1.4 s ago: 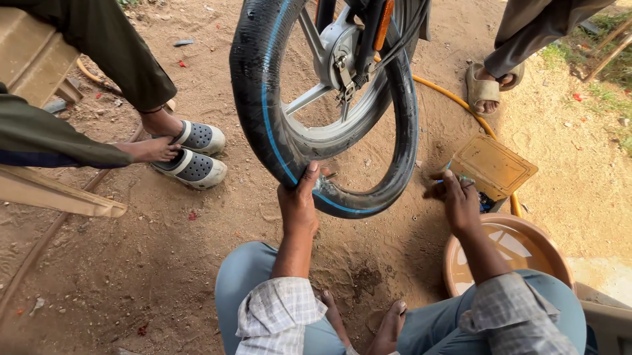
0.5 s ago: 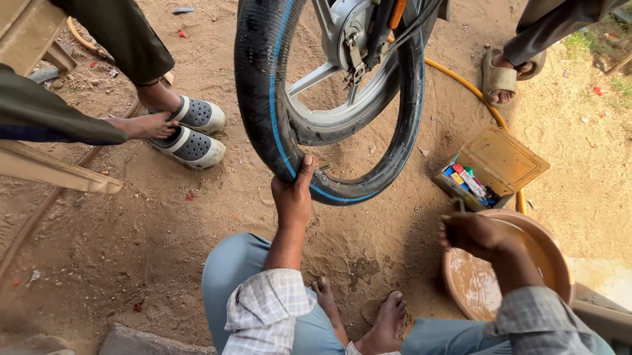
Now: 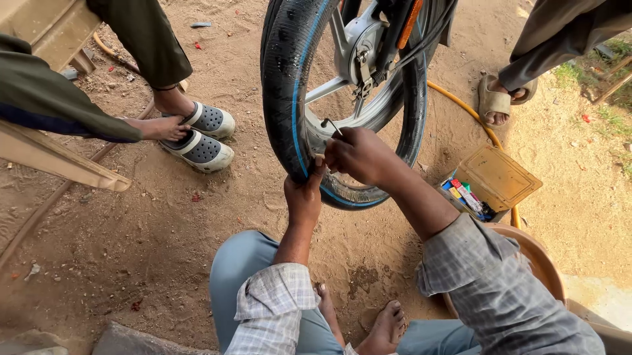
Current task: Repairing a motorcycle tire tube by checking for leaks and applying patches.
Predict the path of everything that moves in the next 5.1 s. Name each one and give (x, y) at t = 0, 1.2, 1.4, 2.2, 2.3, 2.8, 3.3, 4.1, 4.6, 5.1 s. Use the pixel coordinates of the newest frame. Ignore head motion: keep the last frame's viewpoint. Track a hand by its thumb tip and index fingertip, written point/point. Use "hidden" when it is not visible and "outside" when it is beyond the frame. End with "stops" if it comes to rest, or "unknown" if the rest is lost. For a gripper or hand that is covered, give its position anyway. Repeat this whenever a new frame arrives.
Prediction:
thin bent metal rod tool: (333, 128) (484, 253) (479, 263) (381, 153) (375, 153) (370, 149) (368, 147) (370, 146) (369, 145) (374, 139)
left hand: (321, 162)/(324, 165) (311, 160)/(317, 158) (315, 161)/(319, 158) (320, 159)/(325, 156) stops
right hand: (330, 138)/(332, 156) (471, 252)/(472, 261) (465, 267)/(467, 269) (353, 164)/(351, 159) (350, 164)/(349, 159) (345, 166)/(345, 160) (345, 170)/(344, 166) (345, 173)/(343, 167) (345, 168)/(343, 165) (350, 164)/(348, 161)

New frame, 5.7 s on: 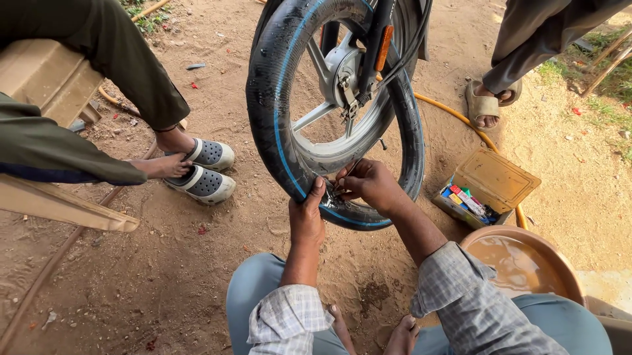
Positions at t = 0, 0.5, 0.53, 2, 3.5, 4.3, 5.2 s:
thin bent metal rod tool: (362, 157) (366, 158) (367, 160) (374, 178) (374, 179) (367, 194) (367, 197)
right hand: (342, 181)/(340, 179) (343, 182)/(341, 181) (343, 182)/(341, 181) (346, 190)/(343, 188) (351, 187)/(345, 187) (340, 196)/(338, 192) (340, 195)/(339, 191)

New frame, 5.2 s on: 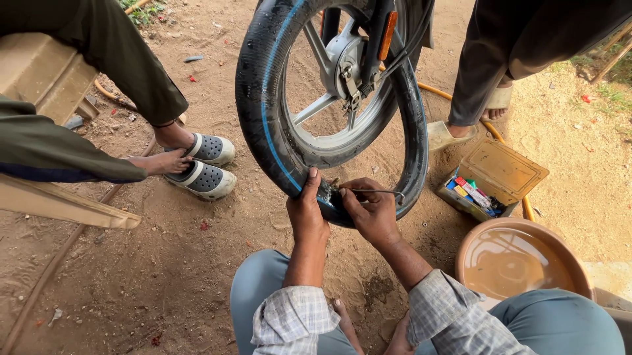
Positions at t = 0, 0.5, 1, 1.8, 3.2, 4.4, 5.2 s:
black inner tube with blue stripe: (269, 141) (265, 140) (266, 139) (266, 146) (276, 147) (279, 158) (279, 155)
thin bent metal rod tool: (370, 191) (365, 196) (370, 194) hidden (334, 143) hidden (321, 139)
left hand: (312, 170)/(309, 165) (312, 171)/(312, 166) (311, 171)/(309, 165) (313, 177)/(307, 172) (314, 175)/(315, 172) stops
right hand: (343, 190)/(342, 186) (339, 192)/(338, 186) (341, 193)/(339, 187) (487, 259)/(484, 270) (333, 146)/(324, 153) (485, 269)/(485, 272) (323, 152)/(322, 167)

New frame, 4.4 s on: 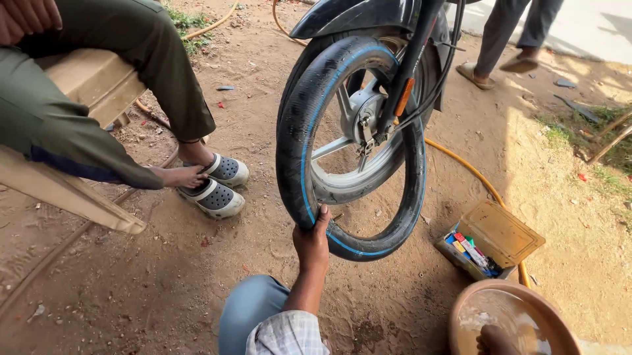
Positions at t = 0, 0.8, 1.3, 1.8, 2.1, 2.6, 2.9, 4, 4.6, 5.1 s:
thin bent metal rod tool: hidden (338, 170) (457, 190) (439, 230) (418, 226) (401, 228) (381, 247) (371, 284) (430, 257) (422, 236)
left hand: (324, 209)/(325, 207) (325, 207)/(328, 204) (325, 206)/(324, 204) (329, 207)/(321, 204) (332, 210)/(323, 209) (326, 215)/(322, 219) (328, 223)/(330, 227) (352, 213)/(353, 218) (335, 202)/(350, 199) (348, 206)/(360, 199)
right hand: (482, 323)/(481, 327) (339, 182)/(336, 196) (443, 192)/(434, 193) (444, 241)/(437, 238) (419, 237)/(411, 232) (401, 237)/(394, 237) (374, 270)/(374, 240) (378, 294)/(389, 282) (425, 253)/(416, 248) (407, 223)/(392, 231)

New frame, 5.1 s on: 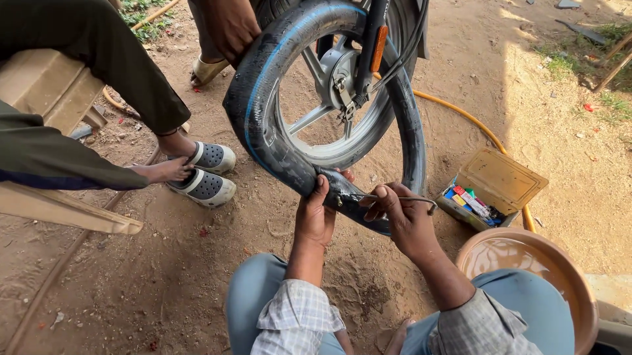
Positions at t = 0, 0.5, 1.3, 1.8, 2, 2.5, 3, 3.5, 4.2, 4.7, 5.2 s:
black inner tube with blue stripe: (272, 153) (301, 133) (292, 145) (302, 166) (302, 165) (296, 173) (272, 167) (263, 167) (267, 164) stops
thin bent metal rod tool: (400, 199) (381, 196) (389, 198) (383, 223) (385, 226) (368, 232) (352, 238) (401, 209) (368, 217) (375, 218) (374, 208)
left hand: (320, 178)/(335, 169) (341, 186)/(347, 182) (336, 205)/(335, 192) (324, 248)/(322, 245) (339, 271)/(330, 231) (344, 199)/(322, 204) (312, 186)/(311, 187) (298, 191)/(307, 181) (313, 197)/(325, 189) stops
right hand: (382, 188)/(370, 198) (382, 211)/(364, 201) (390, 195)/(385, 182) (365, 236)/(373, 202) (365, 237)/(373, 205) (349, 237)/(355, 217) (353, 228)/(356, 211) (402, 184)/(365, 206) (345, 223)/(342, 215) (343, 226)/(341, 217) (346, 219)/(343, 221)

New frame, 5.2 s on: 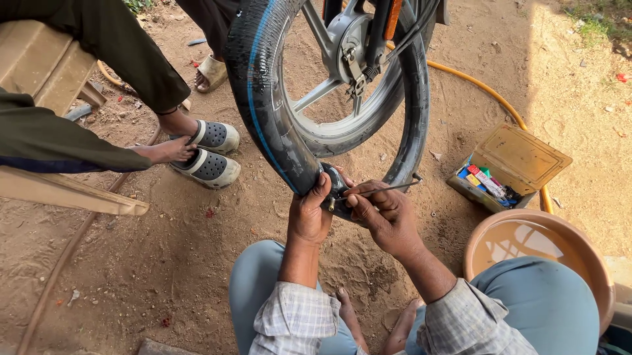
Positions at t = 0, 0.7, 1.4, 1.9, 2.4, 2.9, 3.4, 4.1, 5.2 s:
thin bent metal rod tool: (384, 188) (383, 196) (384, 186) (391, 194) (385, 191) (383, 184) (386, 204) (391, 197) (391, 197)

